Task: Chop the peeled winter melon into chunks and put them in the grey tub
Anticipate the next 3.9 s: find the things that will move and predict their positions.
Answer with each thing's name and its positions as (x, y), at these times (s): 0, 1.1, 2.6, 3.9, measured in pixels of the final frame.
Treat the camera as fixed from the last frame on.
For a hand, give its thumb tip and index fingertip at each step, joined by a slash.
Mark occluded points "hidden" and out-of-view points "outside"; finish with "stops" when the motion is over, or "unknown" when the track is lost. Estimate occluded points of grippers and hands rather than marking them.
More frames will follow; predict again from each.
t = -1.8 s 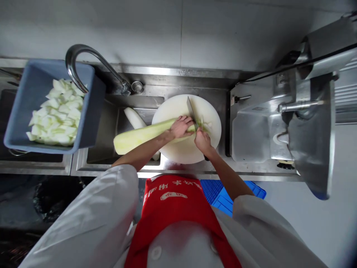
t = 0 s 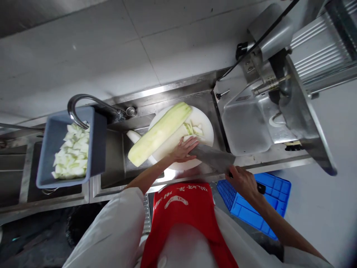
steel cleaver: (213, 157) (194, 141) (225, 172) (202, 153)
left hand: (198, 160)/(202, 144) (201, 141)/(198, 131) (158, 171)/(165, 168) (74, 174)/(58, 176)
right hand: (227, 172)/(227, 172) (195, 155)/(197, 157) (215, 188)/(218, 193) (208, 171)/(210, 174)

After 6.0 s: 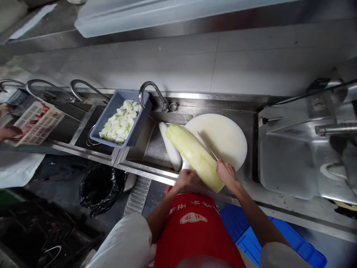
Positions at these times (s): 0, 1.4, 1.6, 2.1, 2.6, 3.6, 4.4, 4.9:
long peeled winter melon: (195, 156) (210, 165) (212, 167) (211, 164) (212, 165) (208, 163) (212, 162) (211, 162)
steel cleaver: (208, 147) (199, 134) (199, 134) (187, 123) (198, 133) (207, 145) (203, 142) (202, 142)
right hand: (222, 166)/(220, 163) (212, 151)/(213, 153) (210, 150)/(212, 152) (198, 138)/(200, 140) (206, 144)/(208, 146) (214, 158)/(217, 159) (211, 157)/(214, 158) (210, 157)/(213, 159)

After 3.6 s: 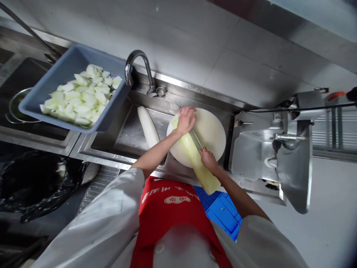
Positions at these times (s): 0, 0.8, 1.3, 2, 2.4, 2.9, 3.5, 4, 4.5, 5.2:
long peeled winter melon: (195, 156) (196, 154) (196, 153) (193, 151) (186, 140) (187, 139) (185, 137) (184, 140) (187, 140) (187, 138)
steel cleaver: (196, 139) (191, 136) (191, 136) (189, 131) (184, 118) (197, 145) (192, 138) (195, 141) (196, 147) (196, 156)
left hand: (194, 118)/(196, 115) (179, 120)/(177, 124) (182, 120)/(179, 122) (180, 115)/(177, 113) (174, 119)/(168, 114) (183, 124)/(187, 118) (181, 122)/(184, 117) (201, 130)/(204, 127) (186, 138)/(183, 129) (185, 138)/(184, 129)
right hand: (201, 152)/(203, 153) (199, 151)/(200, 152) (198, 152)/(199, 153) (195, 147)/(195, 149) (192, 134)/(189, 134) (205, 159)/(206, 162) (199, 156)/(200, 157) (197, 154)/(198, 154) unknown

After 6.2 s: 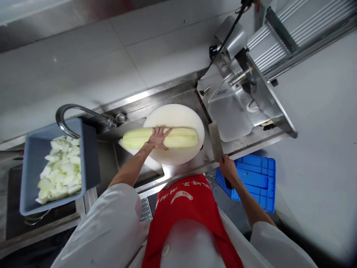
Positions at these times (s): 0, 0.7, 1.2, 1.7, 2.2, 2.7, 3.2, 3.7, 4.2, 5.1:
long peeled winter melon: (160, 138) (160, 147) (159, 150) (159, 150) (157, 149) stops
steel cleaver: (216, 141) (190, 125) (190, 125) (187, 124) (189, 126) (188, 125) (188, 127) (186, 125) (184, 125) (182, 126)
left hand: (167, 150)/(171, 130) (174, 152)/(164, 135) (187, 132)/(187, 129) (187, 132)/(188, 130) (187, 132)/(188, 130) (186, 131)/(187, 130) (186, 131)/(188, 130) (185, 132)/(185, 132) stops
right hand: (220, 158)/(220, 159) (201, 140)/(201, 139) (202, 139)/(202, 138) (200, 139)/(199, 138) (200, 139)/(201, 139) (199, 142)/(202, 143) (199, 142)/(202, 143) (197, 141)/(201, 142) (194, 141)/(197, 142) (192, 142)/(194, 143)

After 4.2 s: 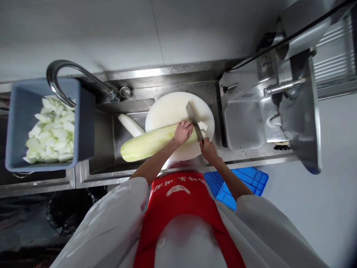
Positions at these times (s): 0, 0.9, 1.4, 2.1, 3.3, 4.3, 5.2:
steel cleaver: (195, 121) (192, 121) (197, 128) (191, 120) (195, 131) (194, 132) (191, 134)
left hand: (193, 129)/(194, 129) (193, 129)/(192, 129) (192, 129)/(193, 129) (190, 129)/(190, 129) (189, 130)/(190, 130) (187, 131)/(188, 130) (186, 132)/(187, 130)
right hand: (201, 142)/(204, 143) (199, 142)/(200, 143) (203, 149)/(205, 152) (198, 142)/(201, 143) (202, 153)/(204, 154) (201, 154)/(204, 156) (199, 156)/(203, 157)

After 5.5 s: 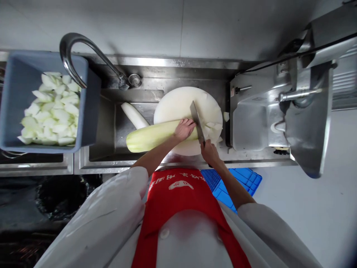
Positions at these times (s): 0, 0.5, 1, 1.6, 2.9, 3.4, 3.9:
steel cleaver: (197, 122) (200, 128) (193, 118) (199, 131) (191, 120) (193, 127) (192, 123)
right hand: (202, 144)/(204, 145) (206, 150)/(208, 152) (197, 140)/(199, 141) (203, 152)/(206, 154) (196, 142)/(198, 143) (198, 148)/(201, 150) (197, 145)/(199, 147)

